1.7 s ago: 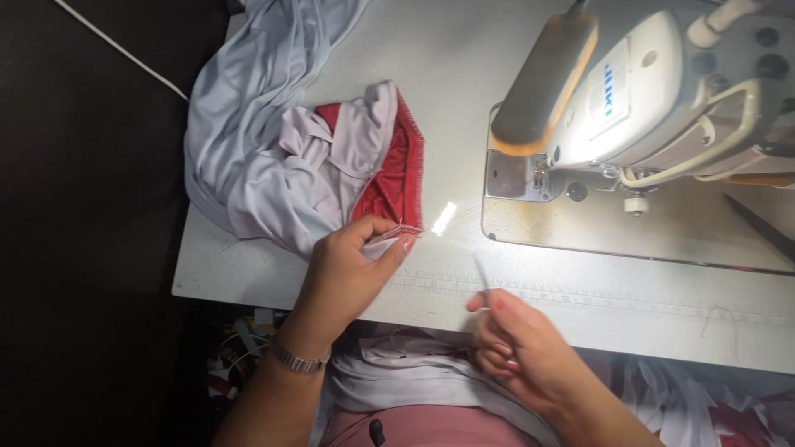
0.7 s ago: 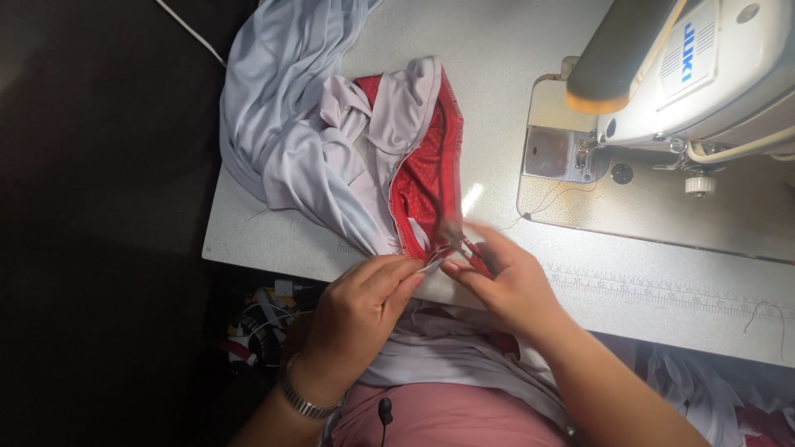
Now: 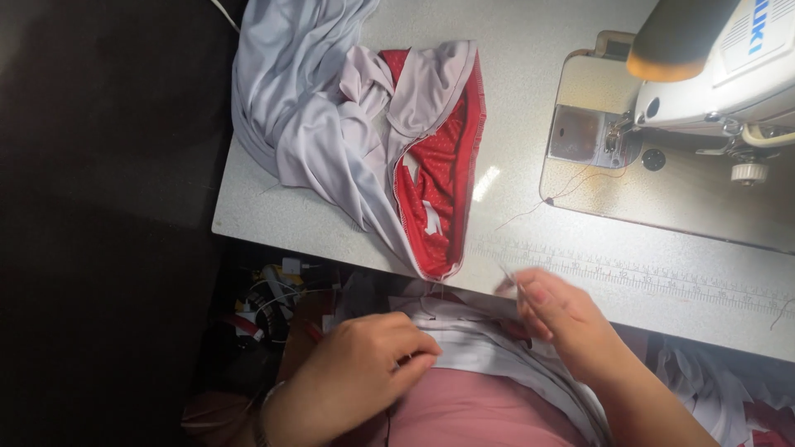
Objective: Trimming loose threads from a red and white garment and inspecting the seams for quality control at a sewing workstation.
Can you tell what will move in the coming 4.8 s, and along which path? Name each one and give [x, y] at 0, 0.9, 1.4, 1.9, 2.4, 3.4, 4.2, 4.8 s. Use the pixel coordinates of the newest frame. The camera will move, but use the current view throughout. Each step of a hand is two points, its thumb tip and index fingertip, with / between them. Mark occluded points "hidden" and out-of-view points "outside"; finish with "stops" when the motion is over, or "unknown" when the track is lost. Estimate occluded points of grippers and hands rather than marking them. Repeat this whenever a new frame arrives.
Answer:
red and white garment: [354, 124] [354, 124] [354, 124] [352, 146] [351, 152] [338, 112] [357, 176] [352, 179]
small red thread snips: [524, 296] [481, 332] [507, 337] [485, 337] [458, 334] [473, 127] [563, 293] [547, 295]
left hand: [428, 357]/[433, 354] [454, 427]/[458, 427] [434, 328]/[399, 305] [444, 337]/[421, 353] [443, 343]/[422, 362] [366, 178]/[364, 183] [533, 272]/[513, 257] [532, 276]/[512, 260]
right hand: [523, 289]/[501, 292] [484, 311]/[478, 362] [502, 303]/[493, 354] [490, 313]/[486, 371] [459, 309]/[472, 363] [472, 134]/[471, 122] [573, 276]/[543, 308] [553, 269]/[550, 306]

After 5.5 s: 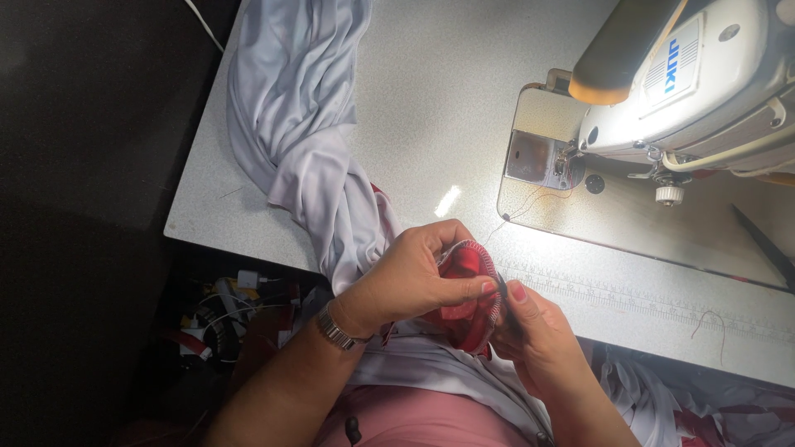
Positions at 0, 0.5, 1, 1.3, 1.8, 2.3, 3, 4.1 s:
red and white garment: [325, 186] [327, 186] [330, 183] [344, 176] [316, 165] [318, 160] [320, 161] [326, 145]
small red thread snips: [507, 308] [509, 309] [532, 290] [544, 262] [538, 263] [513, 275] [504, 294] [599, 293]
left hand: [493, 286]/[472, 271] [498, 288]/[475, 272] [487, 245]/[457, 231] [316, 157]/[271, 141] [461, 260]/[454, 266] [475, 263]/[457, 242] [490, 271]/[467, 249] [408, 221]/[415, 201]
right hand: [512, 284]/[504, 320] [516, 283]/[499, 323] [468, 300]/[522, 278] [499, 281]/[518, 273] [483, 279]/[506, 273] [515, 266]/[486, 278] [512, 262]/[516, 304] [555, 287]/[559, 281]

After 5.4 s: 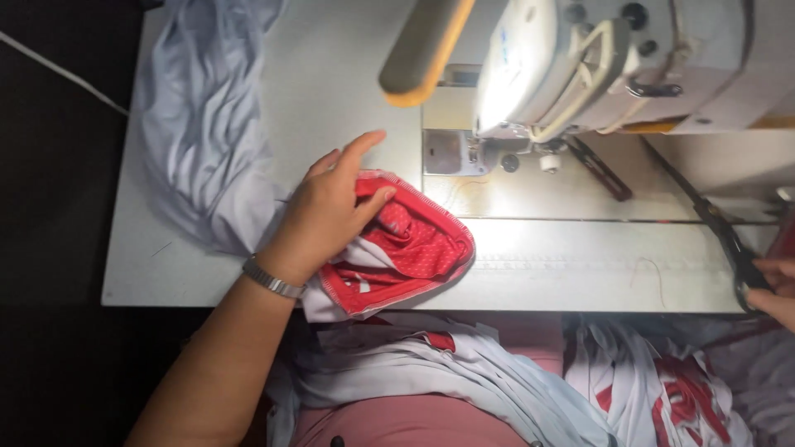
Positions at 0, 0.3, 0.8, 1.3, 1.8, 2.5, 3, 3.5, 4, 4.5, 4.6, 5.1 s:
red and white garment: [255, 205] [255, 204] [248, 227] [250, 222] [252, 219] [253, 220] [252, 220] [256, 218] [230, 181] [245, 190] [241, 205] [242, 219]
large black scissors: [718, 226] [676, 290] [556, 280] [484, 241] [457, 323] [446, 328] [447, 328] [455, 329] [472, 323] [491, 317] [484, 326] [476, 322]
left hand: [386, 189]/[378, 150] [366, 173]/[372, 188] [417, 286]/[405, 255] [402, 287]/[361, 243] [411, 281]/[388, 232] [403, 275]/[389, 236] [404, 275]/[389, 235] [405, 278]/[390, 237] [369, 241]/[374, 226] [345, 225]/[349, 227] [374, 240]/[348, 224] [404, 247]/[353, 208]
right hand: [737, 292]/[733, 262] [699, 373]/[685, 341] [493, 339]/[524, 298] [451, 327]/[472, 315] [500, 403]/[488, 388] [492, 398]/[480, 382] [491, 393]/[481, 384] [491, 393]/[487, 385] unknown

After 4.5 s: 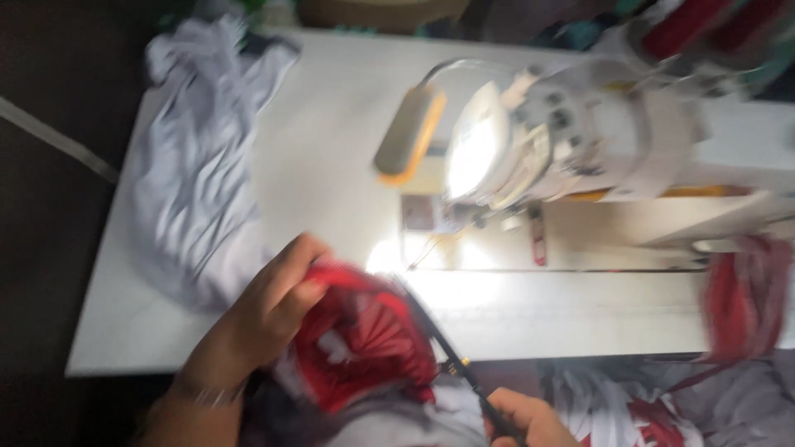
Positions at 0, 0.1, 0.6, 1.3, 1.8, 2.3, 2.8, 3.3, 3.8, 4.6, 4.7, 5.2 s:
red and white garment: [224, 248] [214, 268] [202, 283] [198, 278] [199, 278] [196, 277] [197, 276] [201, 275] [205, 276] [235, 311] [235, 311] [233, 298]
large black scissors: [457, 363] [453, 371] [448, 368] [440, 366] [432, 364] [428, 362] [435, 362] [438, 363] [438, 361] [501, 334] [515, 334] hidden
left hand: [319, 280]/[323, 281] [346, 292]/[322, 278] [374, 299]/[326, 263] [372, 284]/[324, 252] [378, 291]/[335, 263] [379, 292]/[333, 264] [378, 295]/[334, 266] [380, 306]/[338, 271] [387, 313]/[350, 277] [290, 224]/[278, 208] [255, 244]/[248, 231] [331, 380]/[329, 377]
right hand: [495, 446]/[492, 442] [486, 441]/[488, 444] [480, 441]/[486, 439] [468, 435]/[476, 435] [471, 437]/[462, 436] [467, 433]/[461, 430] [470, 431]/[473, 431] [472, 435]/[471, 435] [468, 428]/[474, 429] [524, 394]/[516, 405] [535, 394]/[533, 409] unknown

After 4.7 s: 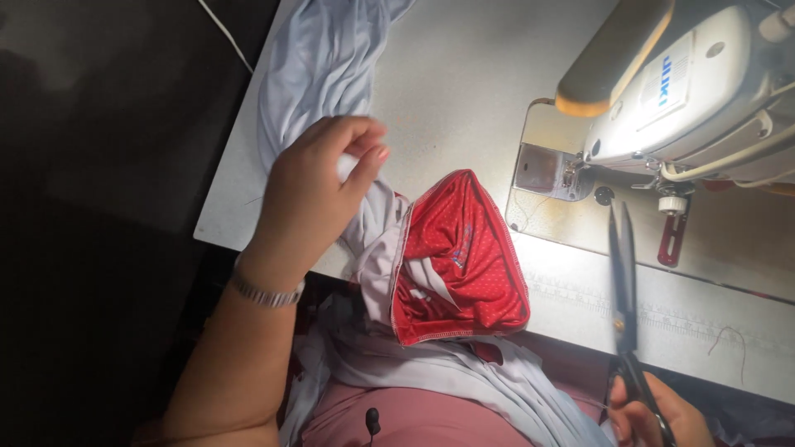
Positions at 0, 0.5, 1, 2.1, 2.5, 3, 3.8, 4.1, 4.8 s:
red and white garment: [373, 211] [357, 207] [403, 147] [381, 155] [372, 165] stops
small red thread snips: [672, 236] [672, 236] [672, 236] [551, 306] [528, 307] stops
large black scissors: [625, 329] hidden hidden outside stops
left hand: [388, 159]/[383, 144] [419, 313]/[417, 310] [441, 60]/[453, 40] [525, 266]/[528, 238] [508, 277]/[517, 246] [506, 279]/[517, 249] [503, 279]/[521, 254] [502, 273]/[525, 260] [508, 277]/[529, 255]

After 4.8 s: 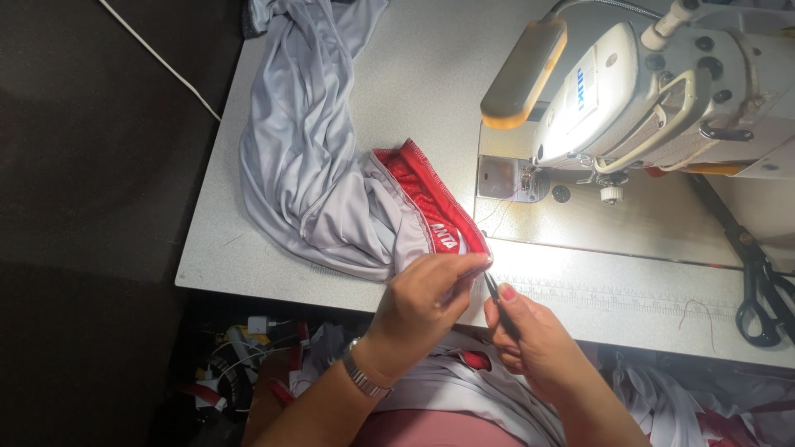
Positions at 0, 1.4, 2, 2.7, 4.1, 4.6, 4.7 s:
red and white garment: [333, 199] [340, 188] [327, 186] [295, 174] [310, 187] [312, 229] [309, 190]
small red thread snips: [501, 308] [667, 243] [697, 250] [705, 265] stops
right hand: [505, 287]/[494, 323] [659, 244]/[652, 245] [680, 255]/[700, 233] [530, 233]/[520, 211] [459, 213]/[458, 182] [377, 372]/[378, 392] [414, 371]/[419, 389]

